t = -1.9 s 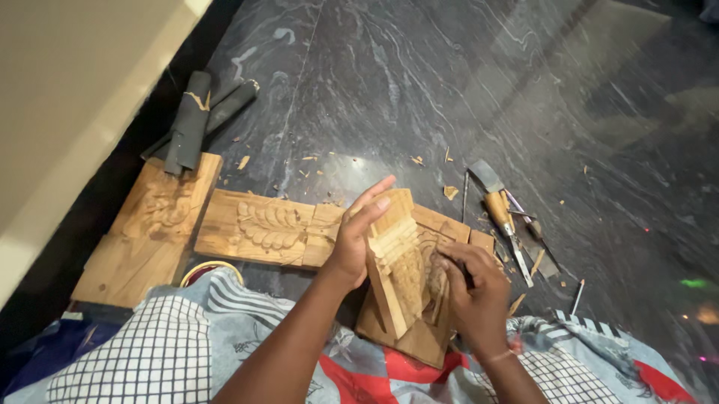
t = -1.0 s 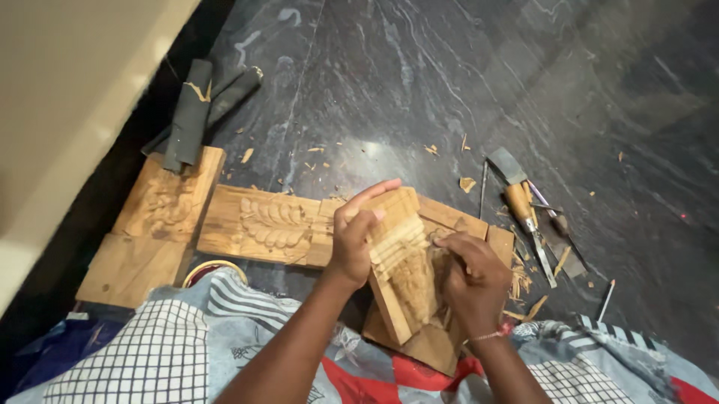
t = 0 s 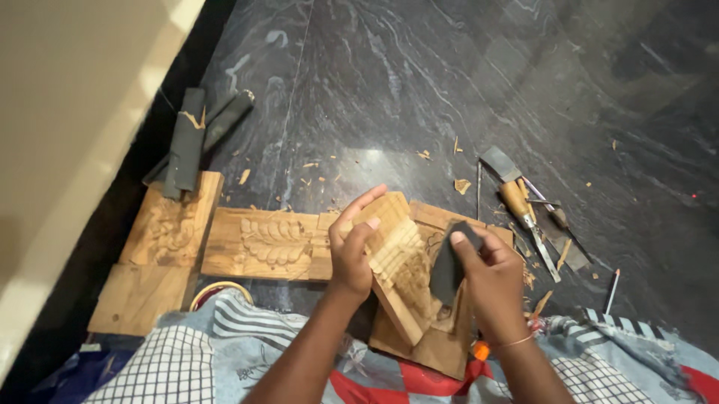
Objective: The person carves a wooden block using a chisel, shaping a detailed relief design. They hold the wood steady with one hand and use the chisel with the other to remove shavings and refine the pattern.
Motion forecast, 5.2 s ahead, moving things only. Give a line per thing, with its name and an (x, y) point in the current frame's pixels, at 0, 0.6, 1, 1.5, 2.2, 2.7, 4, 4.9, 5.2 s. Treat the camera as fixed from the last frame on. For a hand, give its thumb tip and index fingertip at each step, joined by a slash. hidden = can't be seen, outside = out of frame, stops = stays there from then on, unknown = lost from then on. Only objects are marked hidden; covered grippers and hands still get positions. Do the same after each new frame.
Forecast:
folded piece of dark sandpaper: (452, 263) (426, 240) (430, 243) (434, 245) (433, 241) (443, 236) (435, 232) (435, 222) (436, 235)
right hand: (456, 236)/(453, 228) (425, 256)/(426, 252) (417, 266)/(423, 242) (407, 262)/(418, 248) (411, 274)/(436, 223) (422, 269)/(439, 230) (419, 256)/(429, 224) (420, 237)/(421, 220) (420, 260)/(429, 238)

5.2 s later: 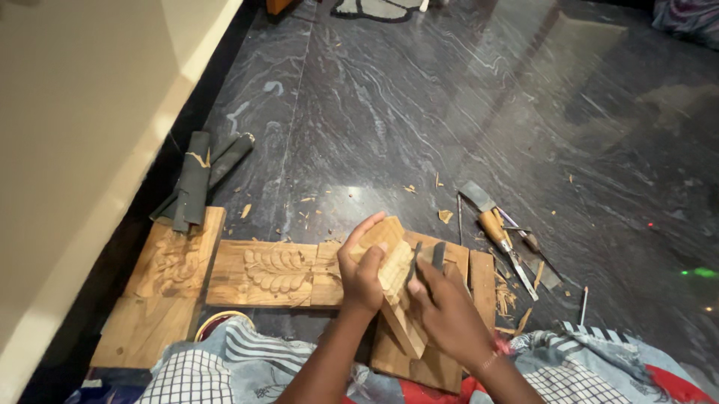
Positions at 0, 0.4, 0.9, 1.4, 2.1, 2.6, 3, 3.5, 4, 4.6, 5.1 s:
folded piece of dark sandpaper: (427, 259) (424, 265) (426, 265) (425, 265) (431, 247) (429, 245) (425, 248) (423, 244) (425, 245) (429, 255) (426, 266)
right hand: (415, 283)/(421, 263) (412, 293)/(416, 266) (419, 287)/(418, 263) (415, 288)/(419, 266) (417, 256)/(410, 248) (417, 260)/(414, 249) (416, 257)/(410, 250) (416, 250)/(405, 250) (416, 255)/(405, 251) (415, 270)/(407, 261) (414, 271)/(408, 258)

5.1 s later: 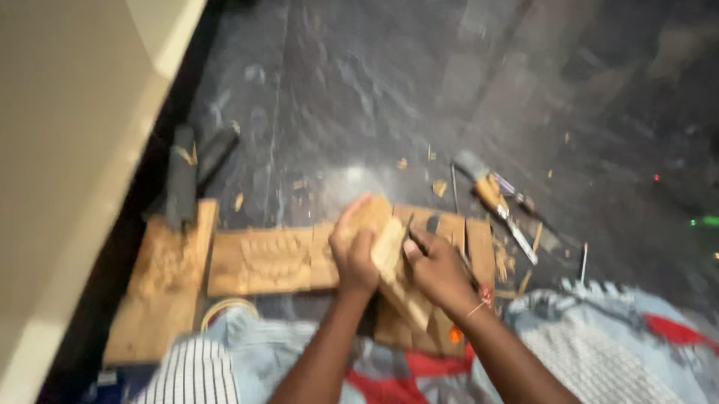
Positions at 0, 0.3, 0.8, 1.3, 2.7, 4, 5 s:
small carved wooden block: (395, 261) (389, 243) (389, 243) (394, 245) (388, 241) stops
folded piece of dark sandpaper: (419, 229) (418, 208) (418, 208) (420, 210) (416, 206) stops
left hand: (368, 222)/(370, 188) (365, 211)/(366, 182) (366, 210)/(366, 181) (370, 212)/(370, 184) (366, 208)/(367, 179) stops
right hand: (407, 235)/(400, 223) (403, 219)/(396, 215) (401, 218)/(394, 215) (408, 212)/(402, 212) (400, 222)/(399, 220) stops

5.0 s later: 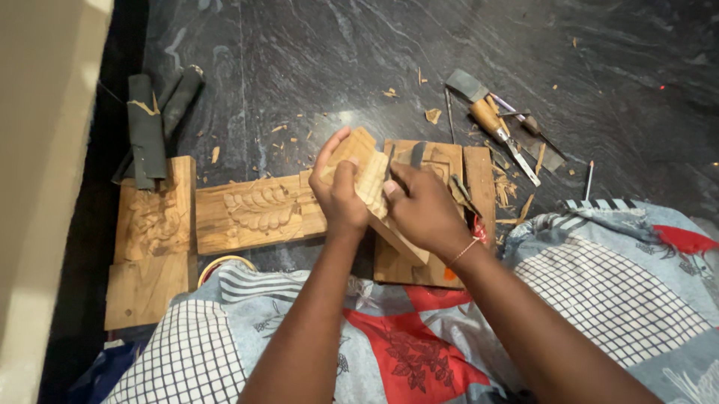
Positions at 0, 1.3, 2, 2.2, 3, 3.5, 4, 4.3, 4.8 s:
right hand: (386, 182)/(383, 172) (394, 170)/(389, 164) (391, 167)/(387, 161) (392, 170)/(386, 160) (391, 173)/(390, 156) stops

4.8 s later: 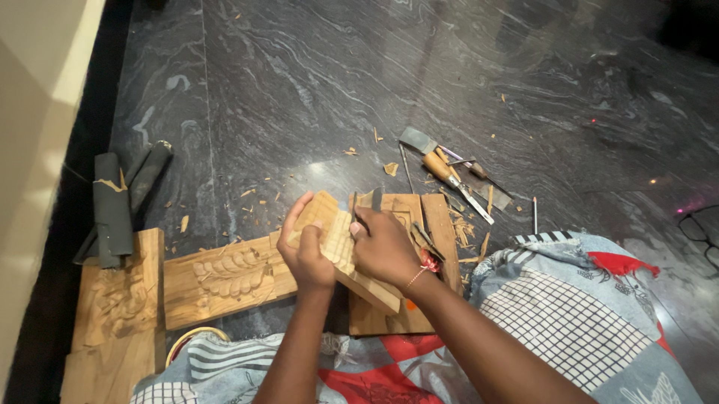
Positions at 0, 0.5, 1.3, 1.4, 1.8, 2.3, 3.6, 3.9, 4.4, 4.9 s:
folded piece of dark sandpaper: (366, 203) (367, 205) (366, 200) (366, 201) (367, 202) (363, 195) (361, 207) (363, 188) (366, 205) (357, 231)
right hand: (356, 227)/(355, 214) (356, 229)/(348, 225) (355, 215)/(354, 207) (356, 217)/(356, 207) (356, 217)/(357, 208) (355, 214)/(349, 213) (356, 222)/(348, 210) (359, 213)/(349, 204) (362, 227)/(352, 225) (354, 253)/(344, 229)

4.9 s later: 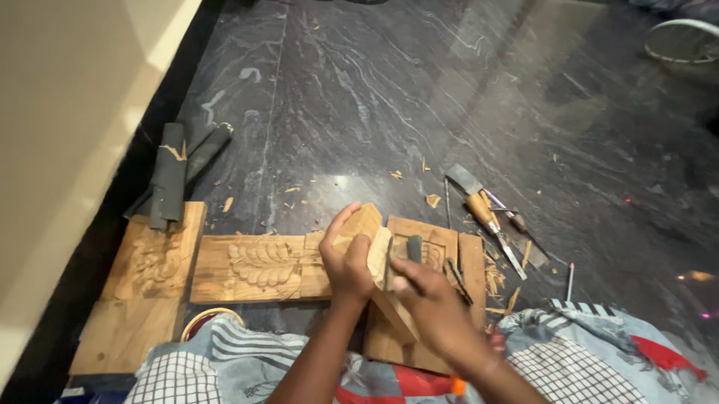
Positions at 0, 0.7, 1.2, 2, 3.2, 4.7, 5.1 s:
small carved wooden block: (381, 273) (388, 273) (388, 273) (388, 275) (389, 273) (397, 273) (398, 274)
folded piece of dark sandpaper: (402, 254) (437, 238) (408, 247) (416, 250) (417, 257) (427, 258) (427, 255)
left hand: (362, 237)/(361, 207) (367, 241)/(369, 209) (370, 242)/(371, 209) (373, 243)/(373, 209) (374, 242)/(376, 208) (397, 254)/(397, 209) (394, 255)/(394, 212)
right hand: (396, 274)/(390, 249) (437, 257)/(434, 248) (412, 258)/(401, 244) (418, 248)/(413, 251) (413, 247)/(411, 242) (422, 238)/(420, 222) (421, 239)/(420, 223)

